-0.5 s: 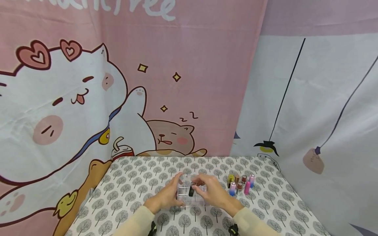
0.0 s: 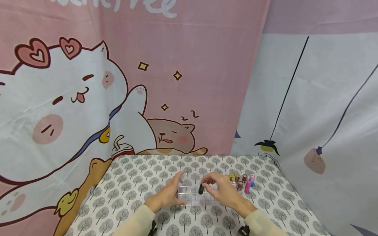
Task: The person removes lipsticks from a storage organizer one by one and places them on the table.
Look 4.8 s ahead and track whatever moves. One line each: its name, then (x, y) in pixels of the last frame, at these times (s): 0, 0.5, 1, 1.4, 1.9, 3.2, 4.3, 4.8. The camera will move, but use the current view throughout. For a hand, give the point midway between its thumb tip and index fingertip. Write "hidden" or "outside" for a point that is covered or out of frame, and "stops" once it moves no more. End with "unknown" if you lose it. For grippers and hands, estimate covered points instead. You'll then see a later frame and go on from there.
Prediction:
black lipstick: (201, 189) (210, 187) (220, 183) (227, 180) (238, 177) (251, 174) (256, 180) (256, 184)
right hand: (206, 184) (216, 182) (226, 178) (233, 175) (244, 172) (258, 168) (263, 174) (262, 179)

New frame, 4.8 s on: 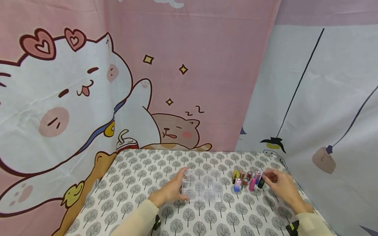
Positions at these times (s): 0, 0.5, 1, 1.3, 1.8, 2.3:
right hand: (268, 177) (266, 180) (266, 180) (266, 177) (260, 174) (252, 174)

